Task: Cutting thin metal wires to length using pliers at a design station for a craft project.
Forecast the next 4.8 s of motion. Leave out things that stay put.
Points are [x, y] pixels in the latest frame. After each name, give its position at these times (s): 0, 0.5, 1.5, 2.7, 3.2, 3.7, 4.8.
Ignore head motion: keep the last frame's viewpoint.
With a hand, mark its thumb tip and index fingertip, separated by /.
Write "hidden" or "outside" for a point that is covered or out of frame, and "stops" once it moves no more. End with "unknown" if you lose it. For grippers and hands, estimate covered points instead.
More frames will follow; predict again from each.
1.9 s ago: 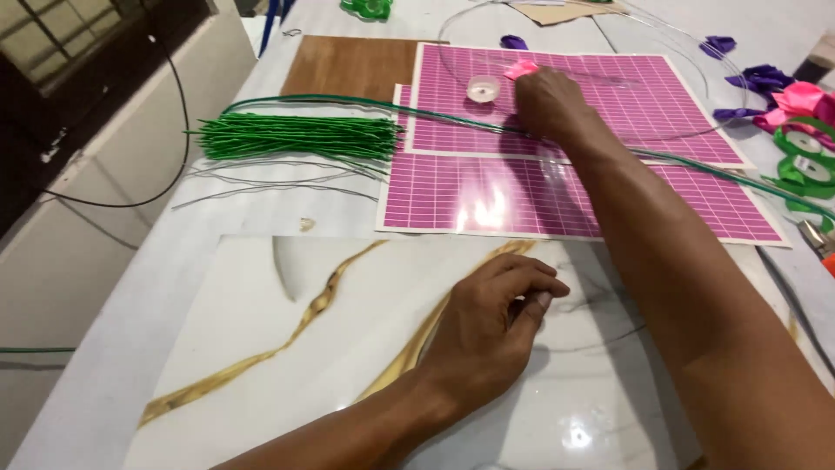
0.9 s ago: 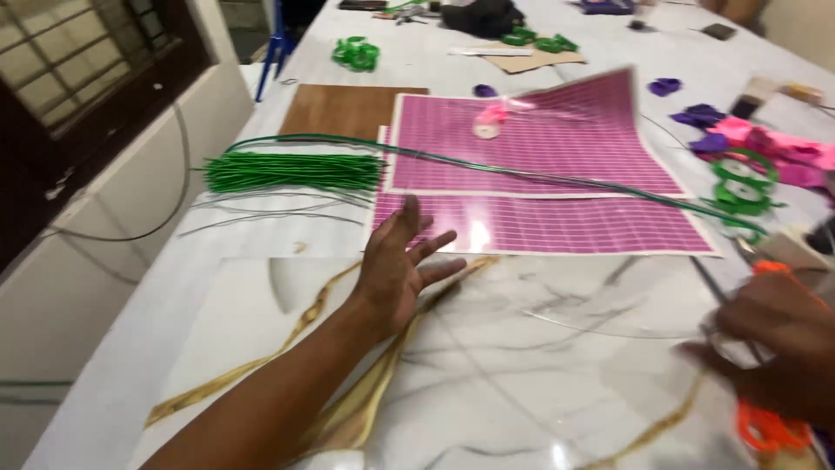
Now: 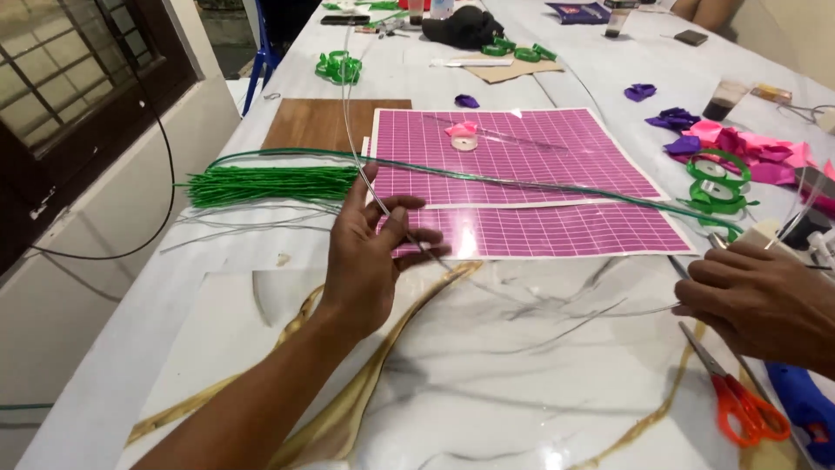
coil of thin silver wire: [574, 202] [543, 206] [529, 221] hidden hidden [556, 96] [565, 202]
left hand: [396, 205]/[374, 165] [423, 205]/[416, 212] [523, 311]/[526, 318] [509, 296]/[523, 291] [520, 326]/[534, 307] [516, 332]/[531, 312] [431, 243]/[444, 223]

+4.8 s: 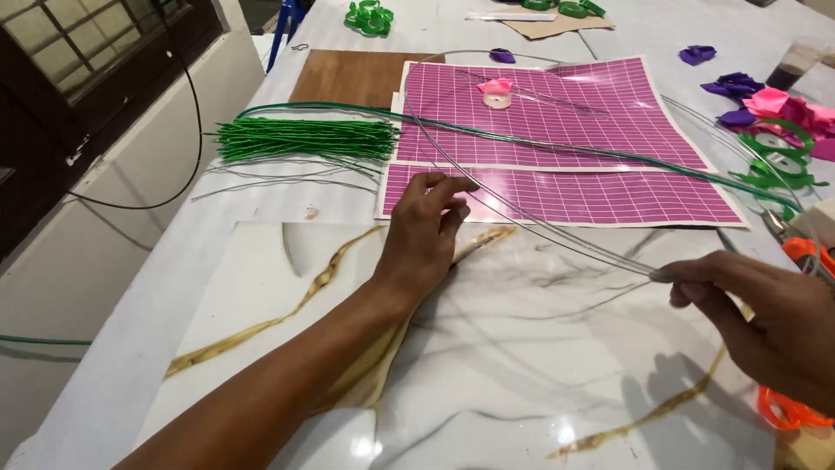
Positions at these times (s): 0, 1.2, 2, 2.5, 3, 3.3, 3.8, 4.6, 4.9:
coil of thin silver wire: [607, 170] [535, 193] [542, 200] [581, 192] [629, 188] [630, 183] [600, 178] [600, 187] [604, 187]
short piece of silver wire: [290, 176] [290, 176] [299, 173] [552, 233] [535, 273] [570, 289] [569, 298] [563, 294] [564, 294]
left hand: [459, 207]/[474, 187] [509, 288]/[519, 288] [557, 349]/[558, 327] [531, 287]/[537, 310] [556, 300]/[573, 311] [542, 283]/[528, 292] [527, 258]/[511, 280] [517, 269]/[510, 252] [517, 268]/[510, 263]
right hand: [691, 285]/[662, 268] [606, 216]/[622, 219] [323, 170]/[336, 187] [572, 200]/[582, 209] [595, 312]/[588, 294] [647, 294]/[640, 274] [666, 321]/[652, 320] [688, 312]/[669, 308] [688, 323]/[667, 313]

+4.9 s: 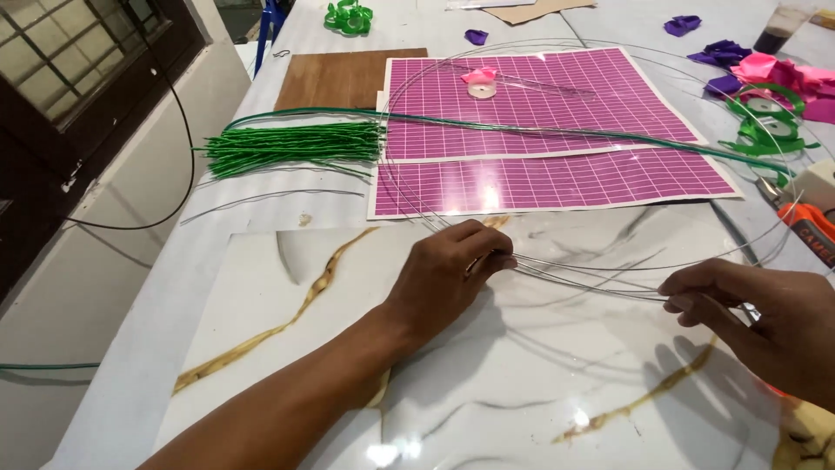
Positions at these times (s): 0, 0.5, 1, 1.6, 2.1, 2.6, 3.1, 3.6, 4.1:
short piece of silver wire: [561, 281] [563, 288] [555, 288] [554, 286] [556, 274] [556, 273] [548, 285] [540, 289] [540, 289]
left hand: [512, 258]/[505, 254] [516, 271]/[517, 255] [526, 277]/[520, 260] [537, 284]/[520, 276] [503, 256]/[511, 274] [505, 252]/[506, 267] [548, 296]/[536, 295] [540, 295]/[530, 303] [540, 295]/[532, 300]
right hand: [688, 299]/[667, 291] [677, 324]/[657, 311] [677, 324]/[658, 308] [673, 328]/[637, 300] [701, 294]/[679, 277] [701, 308]/[668, 291] [615, 295]/[599, 293] outside outside

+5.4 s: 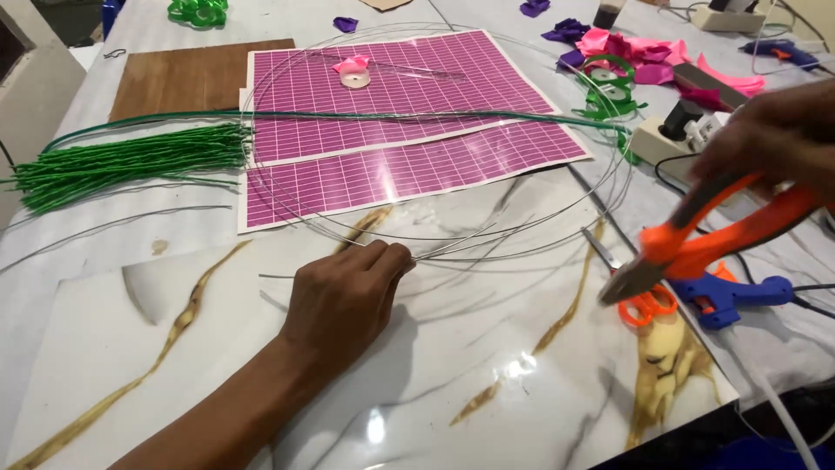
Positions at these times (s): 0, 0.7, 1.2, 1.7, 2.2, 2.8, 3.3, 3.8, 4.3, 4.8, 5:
orange and grey pliers: [705, 238] [614, 261] [597, 242] [591, 238] [575, 250] [585, 256] [581, 270] [581, 252] [573, 263] [571, 255] [569, 250]
short piece of silver wire: [385, 265] [386, 265] [388, 256] [387, 257] [379, 241] [386, 248] stops
left hand: [404, 260]/[397, 272] [396, 260]/[398, 275] [392, 255]/[401, 260] [390, 253]/[388, 260] [375, 231]/[374, 242] [384, 244]/[381, 254] [384, 245]/[382, 256] [388, 244]/[380, 257] stops
right hand: [682, 157]/[679, 195] [620, 245]/[653, 212] [638, 237]/[606, 168] [594, 228]/[569, 171] [556, 234]/[551, 207] [583, 269]/[545, 260] [585, 256]/[540, 237] [593, 235]/[550, 193] [580, 265]/[547, 238] [586, 245]/[534, 212] [589, 246]/[548, 203]

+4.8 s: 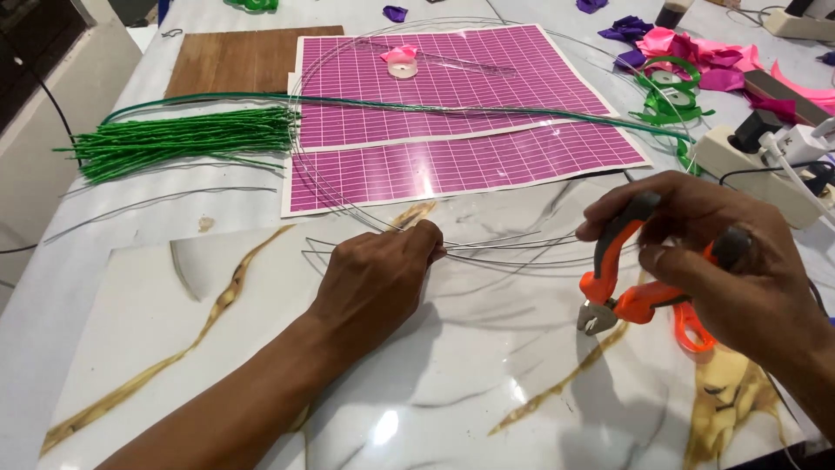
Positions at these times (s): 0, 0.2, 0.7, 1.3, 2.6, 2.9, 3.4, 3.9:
orange and grey pliers: [639, 269] [640, 264] [679, 165] [623, 145] [618, 132] [626, 143] [627, 160] [595, 170]
right hand: [656, 260]/[597, 220] [661, 261]/[618, 212] [711, 164]/[714, 59] [638, 137]/[620, 54] [628, 117]/[615, 41] [645, 130]/[632, 55] [645, 150]/[635, 73] [607, 155]/[598, 92]

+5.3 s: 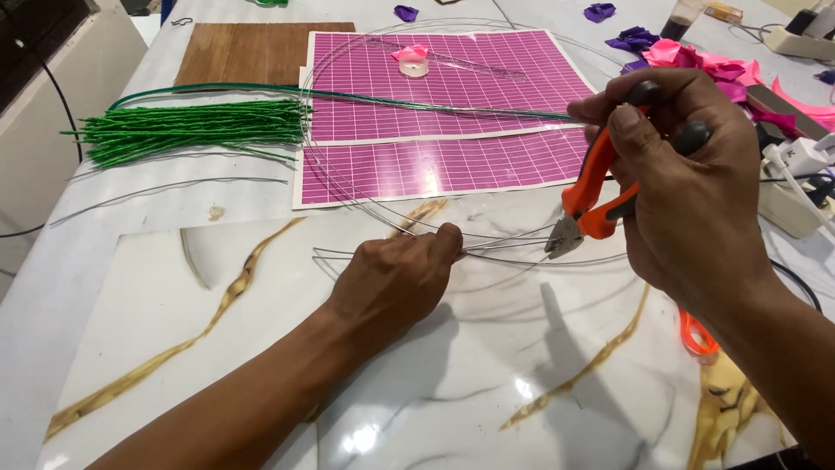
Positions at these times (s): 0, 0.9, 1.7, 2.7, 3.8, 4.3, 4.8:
orange and grey pliers: [609, 180] [589, 181] [716, 188] hidden hidden hidden hidden
short piece of silver wire: [441, 249] [435, 253] [444, 252] [419, 259] [412, 266] [414, 259] [412, 260]
short piece of silver wire: hidden hidden [450, 258] [468, 299] [451, 270] [486, 282] [464, 283]
left hand: [451, 244]/[439, 262] [451, 245]/[439, 262] [465, 253]/[456, 266] [505, 295]/[490, 306] [467, 251]/[467, 278] [481, 265]/[480, 283] [476, 267]/[487, 284]
right hand: [620, 110]/[615, 92] [571, 75]/[586, 99] [634, 145]/[628, 165] [589, 223]/[582, 222] [637, 256]/[638, 256] [581, 282]/[596, 296] [565, 279]/[568, 290]

